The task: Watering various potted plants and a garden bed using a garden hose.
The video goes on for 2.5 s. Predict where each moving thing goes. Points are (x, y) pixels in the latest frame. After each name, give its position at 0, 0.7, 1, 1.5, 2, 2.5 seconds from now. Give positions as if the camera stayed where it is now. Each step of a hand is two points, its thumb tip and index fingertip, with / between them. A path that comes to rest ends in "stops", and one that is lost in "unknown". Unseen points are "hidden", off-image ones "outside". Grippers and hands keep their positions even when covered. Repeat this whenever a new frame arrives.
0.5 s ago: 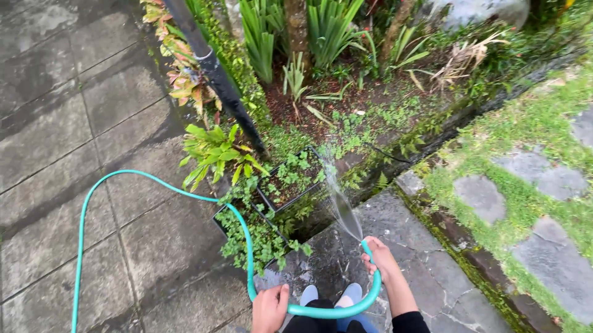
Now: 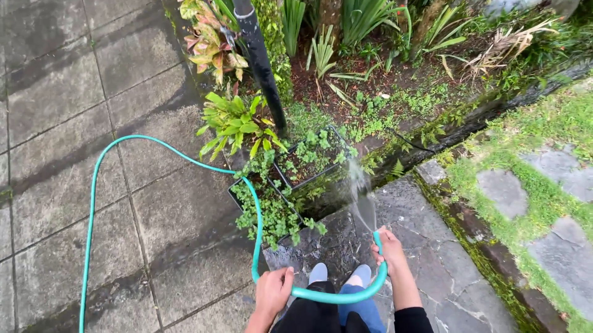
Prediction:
turquoise garden hose: (334, 298) (340, 331) outside outside outside outside
left hand: (291, 268)/(282, 288) (289, 294)/(282, 314) (255, 324)/outside outside outside outside
right hand: (380, 230)/(375, 235) (402, 275)/(396, 271) (356, 290)/(351, 287) (306, 294)/(300, 293) outside outside

